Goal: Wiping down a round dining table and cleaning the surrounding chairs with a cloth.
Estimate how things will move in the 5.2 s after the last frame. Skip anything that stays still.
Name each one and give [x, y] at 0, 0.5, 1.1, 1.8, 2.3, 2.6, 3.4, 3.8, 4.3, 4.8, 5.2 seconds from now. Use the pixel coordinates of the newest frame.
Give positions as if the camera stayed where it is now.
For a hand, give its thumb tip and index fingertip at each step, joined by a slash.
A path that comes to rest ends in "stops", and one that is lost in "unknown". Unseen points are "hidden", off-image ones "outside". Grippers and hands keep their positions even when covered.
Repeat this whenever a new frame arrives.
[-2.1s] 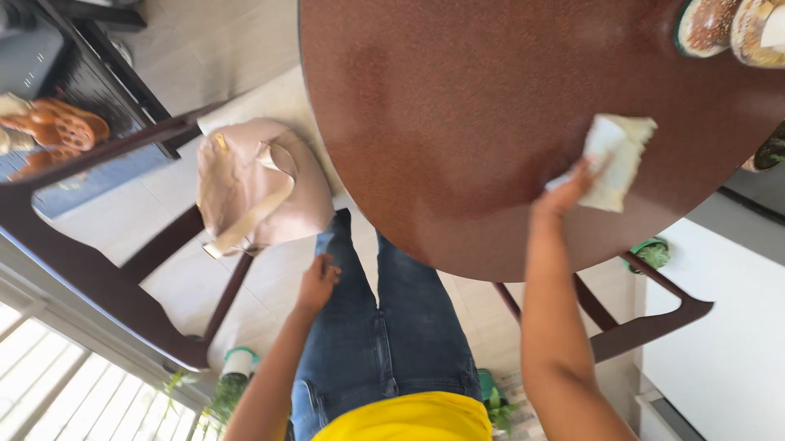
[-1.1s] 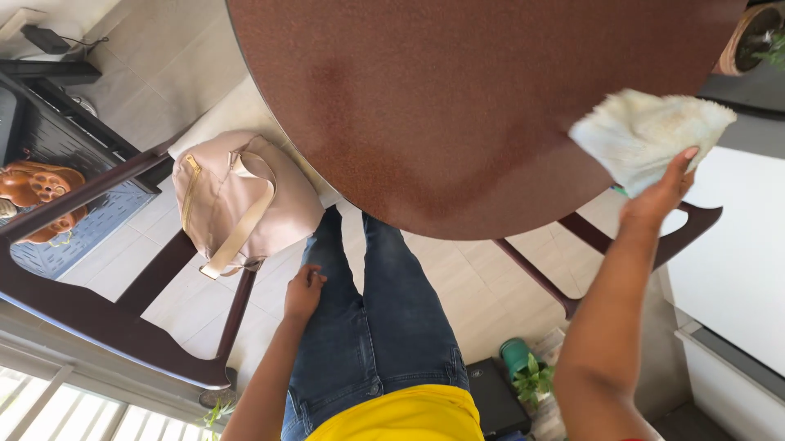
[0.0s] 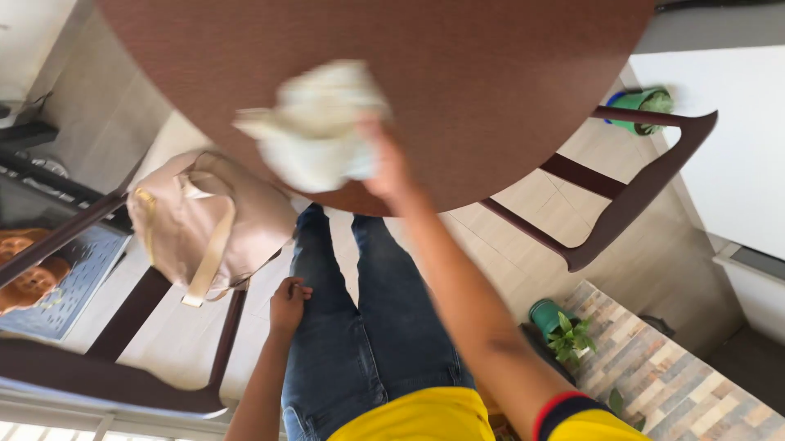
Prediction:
pale cleaning cloth: [316, 127] [590, 114] [153, 171] [555, 145] [314, 166] [297, 222] [508, 250] [567, 257] [648, 243] [630, 169] [667, 117]
dark wooden chair with white seat: [574, 173] [574, 173] [574, 173] [574, 173] [574, 173] [574, 173] [574, 173] [574, 173] [574, 173] [574, 173] [614, 132]
left hand: [297, 286]/[304, 281] [349, 256]/[351, 250] [284, 300]/[288, 297] [292, 283]/[293, 278] [286, 278]/[287, 274] [269, 266]/[276, 262] [502, 274]/[490, 268] [579, 276]/[566, 258] [576, 240]/[564, 236] [550, 208]/[541, 205] [571, 220]/[554, 219]
right hand: [378, 126]/[356, 112] [582, 152]/[589, 134] [196, 173]/[188, 157] [529, 162]/[556, 149] [324, 180]/[308, 175] [342, 192]/[313, 187] [530, 267]/[527, 239] [574, 279]/[569, 256] [660, 248]/[647, 234] [592, 198]/[596, 181] [636, 157]/[634, 144]

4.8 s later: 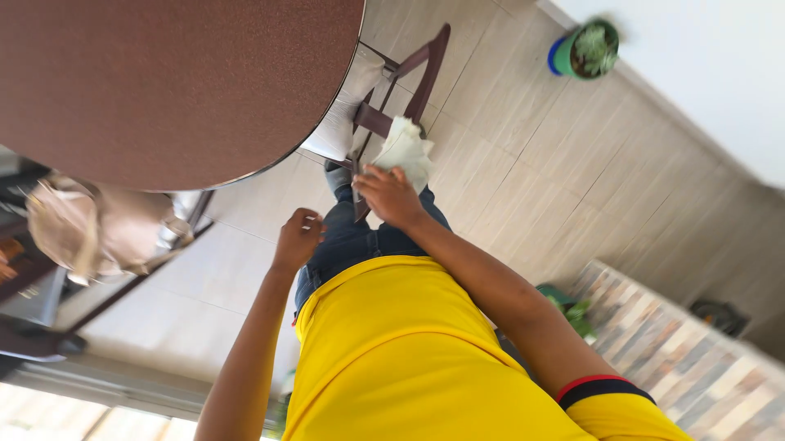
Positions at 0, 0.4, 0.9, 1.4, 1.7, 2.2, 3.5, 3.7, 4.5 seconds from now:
pale cleaning cloth: [402, 154] [422, 86] [423, 46] [377, 127] [357, 206] [353, 128] [337, 148] [337, 107] [358, 105]
dark wooden chair with white seat: [370, 119] [363, 121] [357, 148] [289, 200] [289, 200] [289, 200] [256, 188] stops
left hand: [321, 219]/[320, 218] [374, 222]/[364, 224] [381, 248]/[366, 247] [373, 313]/[362, 314] [383, 309]/[378, 310] [393, 273]/[395, 269] [299, 226]/[297, 230] [302, 226]/[301, 233] [311, 217]/[313, 225]
right hand: [369, 198]/[357, 181] [411, 138]/[395, 128] [411, 69]/[405, 62] [365, 173]/[359, 165] [335, 238]/[337, 227] [347, 123]/[348, 108] [333, 145]/[329, 136] [319, 137]/[313, 134] [352, 111]/[361, 97]

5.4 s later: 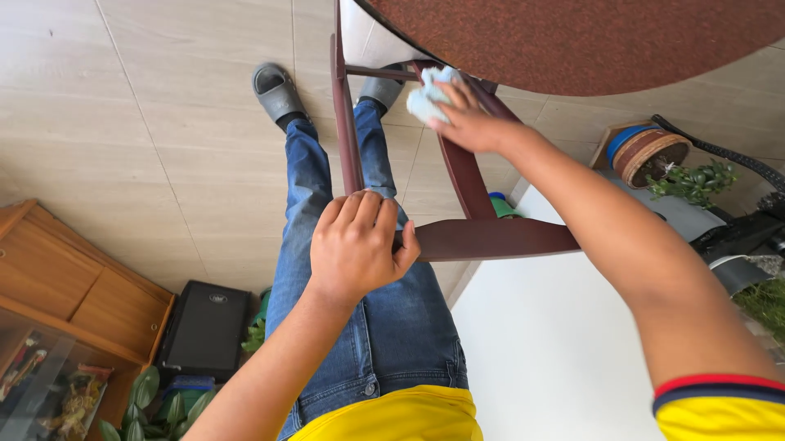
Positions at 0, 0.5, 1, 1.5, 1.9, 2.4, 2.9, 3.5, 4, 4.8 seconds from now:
pale cleaning cloth: [430, 96] [445, 71] [445, 165] [566, 293] [583, 336] [581, 261] [524, 207] [556, 220] [491, 182] [481, 213]
dark wooden chair with white seat: [456, 149] [442, 112] [459, 114] [425, 178] [447, 201] [505, 203] [512, 213] [498, 200] [493, 190] [455, 169]
left hand: [407, 217]/[384, 219] [412, 208]/[387, 208] [450, 231]/[423, 198] [410, 290]/[390, 257] [504, 314]/[497, 279] [586, 323]/[591, 292] [603, 335]/[608, 308] [618, 335]/[618, 304] [618, 340]/[614, 309] [608, 335]/[618, 312]
right hand: [434, 124]/[432, 98] [445, 86]/[448, 75] [452, 194]/[449, 172] [582, 315]/[581, 291] [594, 364]/[584, 332] [569, 285]/[564, 256] [522, 226]/[507, 204] [538, 261]/[522, 234] [495, 194]/[480, 178] [490, 220]/[480, 210]

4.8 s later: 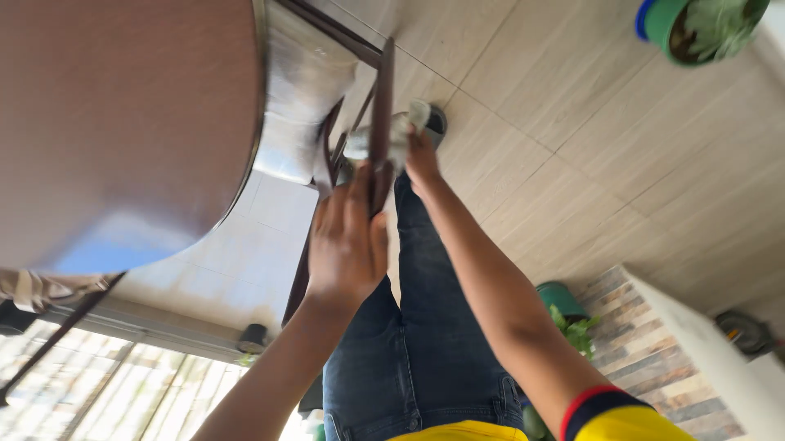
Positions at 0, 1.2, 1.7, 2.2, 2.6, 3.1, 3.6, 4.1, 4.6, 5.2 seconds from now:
pale cleaning cloth: [392, 135] [234, 301] [256, 244] [245, 162] [294, 150] [279, 125] [264, 191] [260, 167] [360, 119] [394, 100]
dark wooden chair with white seat: [328, 141] outside outside [214, 93] [202, 85] [184, 104] [242, 90] [301, 91] [343, 86] [311, 110]
left hand: [380, 209]/[362, 165] [207, 337]/[245, 301] [269, 260]/[269, 249] [273, 186]/[234, 158] [308, 149]/[308, 145] [285, 140]/[272, 126] [277, 213]/[266, 196] [282, 198]/[267, 171] [394, 151]/[407, 116] [412, 109]/[412, 101]
right hand: [410, 128]/[403, 128] [241, 307]/[251, 288] [220, 281]/[204, 260] [124, 203]/[146, 186] [111, 201]/[151, 180] [159, 261]/[149, 218] [227, 231]/[215, 210] [316, 246]/[301, 234] [402, 281]/[381, 257] [319, 301]/[327, 253]

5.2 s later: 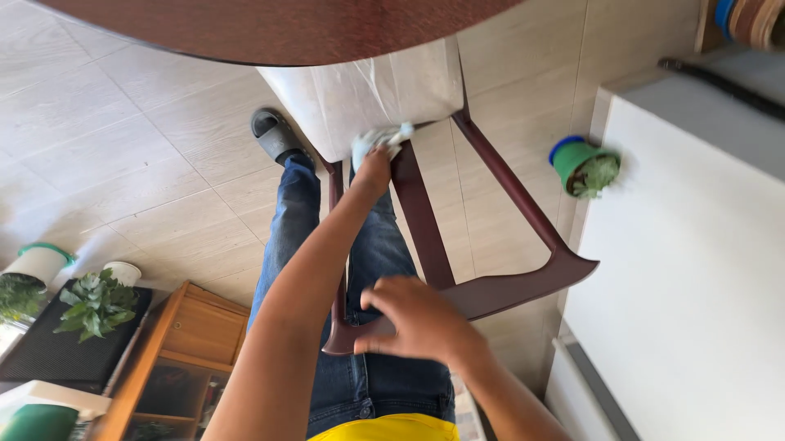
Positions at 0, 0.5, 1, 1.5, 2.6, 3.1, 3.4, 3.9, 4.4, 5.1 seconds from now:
pale cleaning cloth: [379, 143] [361, 168] [478, 49] [352, 96] [500, 59] [286, 11] [375, 195] [493, 269] [405, 335] [316, 304]
dark wooden chair with white seat: [407, 172] [407, 172] [387, 147] [395, 148] [407, 154] [417, 144] [441, 169] [453, 176] stops
left hand: [388, 164]/[389, 156] [365, 197]/[368, 193] [386, 332]/[390, 288] [383, 300]/[399, 265] [394, 317]/[411, 280] [410, 320]/[422, 291] [429, 320]/[436, 305] [437, 336]/[436, 286] [216, 289]/[200, 284] [222, 279]/[218, 275]
right hand: [361, 343]/[374, 300] [364, 209]/[354, 162] [482, 58]/[503, 32] [381, 96]/[378, 88] outside [315, 52]/[301, 47] [364, 179]/[368, 172] [488, 286]/[492, 273] [426, 353]/[428, 316] [331, 307]/[329, 280]

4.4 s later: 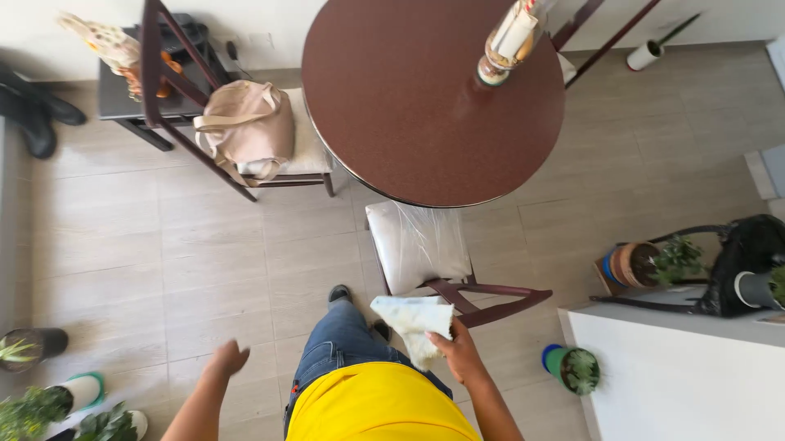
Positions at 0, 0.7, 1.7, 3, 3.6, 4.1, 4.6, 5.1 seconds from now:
pale cleaning cloth: [415, 323] [363, 271] [468, 215] [376, 103] outside outside [406, 88] [476, 76]
left hand: [254, 346]/[239, 344] [267, 329]/[262, 330] [176, 201]/[173, 206] outside outside outside outside outside
right hand: [430, 331]/[430, 313] [375, 265]/[372, 261] [461, 213]/[470, 211] [355, 110]/[381, 80] outside outside [411, 91]/[405, 99] [475, 63]/[494, 65]

